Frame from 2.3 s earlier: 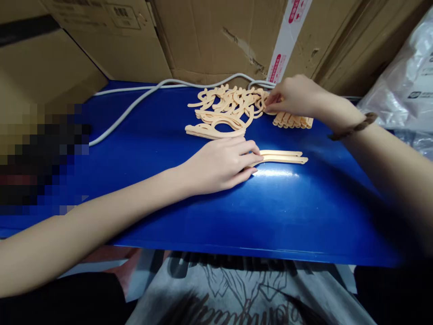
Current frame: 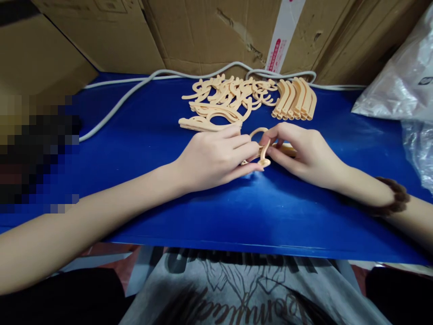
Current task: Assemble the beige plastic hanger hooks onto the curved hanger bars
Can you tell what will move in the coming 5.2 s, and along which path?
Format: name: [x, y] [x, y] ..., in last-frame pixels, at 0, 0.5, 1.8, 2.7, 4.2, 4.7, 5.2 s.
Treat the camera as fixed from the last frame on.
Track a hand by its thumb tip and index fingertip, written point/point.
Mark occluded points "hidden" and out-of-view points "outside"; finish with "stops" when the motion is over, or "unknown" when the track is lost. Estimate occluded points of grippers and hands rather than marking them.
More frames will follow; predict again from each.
beige plastic hanger hook: [266, 142] [272, 137] [274, 137] [273, 137] stops
curved beige hanger bar: [284, 153] [268, 154] [272, 173] [271, 179] [254, 186] [239, 183] [237, 183]
left hand: [260, 164]/[248, 156] [251, 164]/[247, 155] [245, 145]/[235, 152] [248, 149]/[244, 148] [247, 143]/[248, 152] [230, 144]/[249, 151] [239, 134]/[247, 144]

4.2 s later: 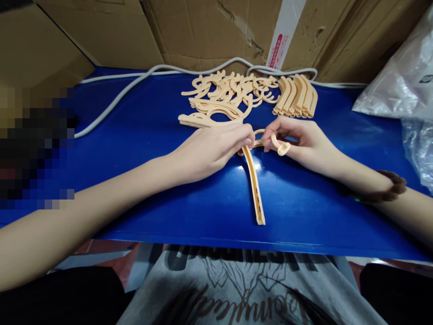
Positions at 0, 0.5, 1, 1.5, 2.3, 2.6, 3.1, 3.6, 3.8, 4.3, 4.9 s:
beige plastic hanger hook: [273, 135] [272, 136] [273, 137] [283, 125] [288, 100] [290, 119] [278, 125] [280, 137] [280, 138] [277, 123] [281, 118]
curved beige hanger bar: [255, 183] [240, 181] [238, 180] [225, 157] [229, 141] [229, 147] [232, 147] [209, 150] [210, 151] [216, 147] [220, 147]
left hand: [248, 140]/[249, 149] [231, 141]/[250, 148] [240, 131]/[248, 141] [258, 125]/[245, 148] [253, 136]/[231, 149] [255, 154]/[237, 140] [234, 149]/[234, 142] [253, 149]/[223, 157] [258, 149]/[228, 155] [244, 141]/[242, 138] [252, 150]/[244, 149]
right hand: [266, 144]/[266, 144] [265, 145]/[265, 146] [263, 146]/[265, 145] [273, 131]/[275, 132] [273, 126]/[278, 122] [268, 134]/[274, 126] [263, 140]/[264, 134] [270, 126]/[273, 135] [270, 128]/[268, 130] [264, 138]/[257, 138] [273, 133]/[270, 131]

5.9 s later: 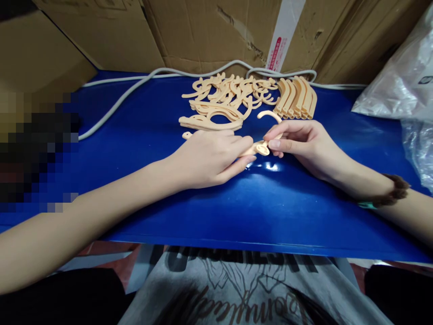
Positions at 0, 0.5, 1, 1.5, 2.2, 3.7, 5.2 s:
left hand: [252, 156]/[240, 158] [255, 155]/[243, 154] [257, 157]/[245, 155] [259, 159]/[246, 155] [262, 161]/[247, 158] [259, 159]/[247, 155] [262, 161]/[248, 156]
right hand: [267, 144]/[266, 140] [268, 142]/[264, 133] [270, 142]/[267, 136] [269, 144]/[266, 139] [269, 143]/[266, 139] [268, 142]/[267, 145] [266, 149]/[268, 155]

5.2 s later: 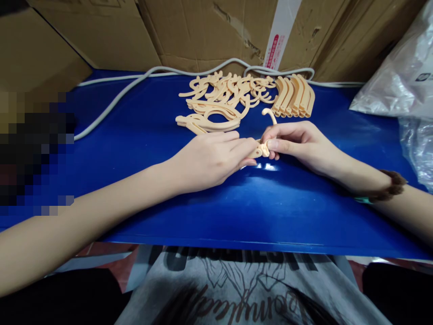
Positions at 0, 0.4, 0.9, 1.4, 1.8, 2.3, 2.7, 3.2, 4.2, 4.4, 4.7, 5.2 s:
beige plastic hanger hook: [274, 123] [282, 121] [285, 122] [288, 119] [284, 118] [283, 120] [290, 118] [286, 124] [278, 103] [251, 97] [251, 96] [252, 104]
curved beige hanger bar: [219, 145] [218, 145] [206, 139] [205, 138] [210, 139] [211, 138] [210, 141] [221, 157] [218, 164] [209, 177] [212, 163] [213, 163]
curved beige hanger bar: hidden hidden [260, 140] [260, 140] [260, 140] [260, 140] [260, 140] [260, 140] [260, 140] [268, 139] [267, 138] [268, 149]
left hand: [260, 160]/[245, 154] [256, 158]/[243, 153] [255, 157]/[244, 146] [253, 154]/[240, 149] [255, 154]/[239, 151] [253, 158]/[244, 151] [251, 156]/[237, 152] [254, 163]/[241, 155] [257, 147]/[249, 157] [255, 143]/[257, 138] [252, 133]/[255, 136] [254, 140]/[254, 142]
right hand: [263, 147]/[266, 154] [263, 149]/[265, 154] [261, 149]/[262, 152] [260, 147]/[260, 149] [260, 147]/[264, 150] [262, 148]/[269, 155] [261, 148]/[265, 150] [262, 155]/[267, 157] [274, 138]/[269, 120] [269, 133]/[264, 123] [258, 144]/[258, 134] [265, 141]/[257, 146]

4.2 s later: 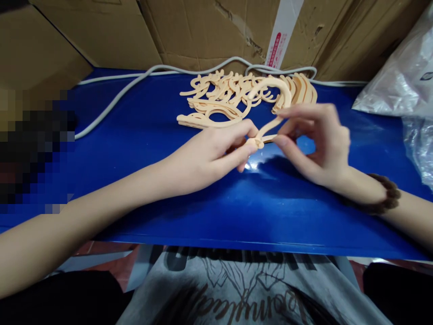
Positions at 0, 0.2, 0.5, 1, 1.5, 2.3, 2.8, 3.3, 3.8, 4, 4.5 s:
beige plastic hanger hook: [281, 102] [254, 96] [254, 95] [255, 103] [250, 106] [253, 108] [259, 106] [256, 106] [257, 113] [257, 115] [254, 118]
curved beige hanger bar: [220, 163] [211, 177] [214, 163] [215, 163] [214, 161] [216, 162] [219, 163] [217, 160] [212, 164] [212, 165] [212, 168]
curved beige hanger bar: [269, 138] [271, 138] [269, 138] [270, 149] [273, 155] [279, 155] [280, 155] [279, 156] [283, 153] [285, 153] [288, 150]
left hand: [260, 146]/[251, 156] [257, 142]/[260, 137] [255, 132]/[257, 136] [257, 140]/[257, 141] [253, 138]/[255, 138] [257, 138]/[254, 141] [265, 148]/[258, 145] [255, 133]/[255, 143] [253, 133]/[262, 139] [253, 136]/[262, 143] [251, 140]/[255, 145]
right hand: [277, 138]/[272, 119] [272, 132]/[266, 122] [260, 144]/[260, 133] [267, 140]/[259, 145] [256, 161]/[261, 157] [258, 160]/[256, 154] [260, 158]/[258, 153] [256, 162]/[261, 155] [258, 154]/[261, 148] [258, 153]/[263, 148] [261, 151]/[262, 144]

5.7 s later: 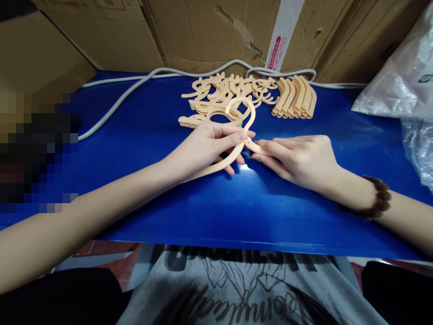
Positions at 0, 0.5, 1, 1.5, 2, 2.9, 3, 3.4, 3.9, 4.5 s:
beige plastic hanger hook: [251, 112] [253, 123] [263, 128] [262, 122] [258, 121] [253, 131] [251, 132] hidden hidden hidden
curved beige hanger bar: [214, 168] [218, 168] [204, 153] [201, 151] [204, 152] [239, 160] [239, 160] [240, 158] stops
curved beige hanger bar: [280, 156] [277, 153] [276, 138] [269, 125] [264, 122] [253, 124] [251, 126] [249, 130] [250, 135] [249, 134]
left hand: [251, 135]/[257, 140] [249, 142]/[248, 159] [246, 154]/[235, 156] [247, 152]/[229, 157] [246, 156]/[234, 155] [250, 166]/[244, 164] [249, 165]/[244, 164] [251, 162]/[247, 160] [249, 162]/[248, 157] [250, 164]/[244, 161]
right hand: [255, 156]/[263, 154] [254, 159]/[260, 154] [254, 155]/[264, 142] [260, 146]/[265, 131] [260, 147]/[252, 136] [267, 143]/[260, 145] [267, 145]/[258, 146] [264, 147]/[255, 145] [261, 148]/[257, 146] [262, 148]/[252, 147]

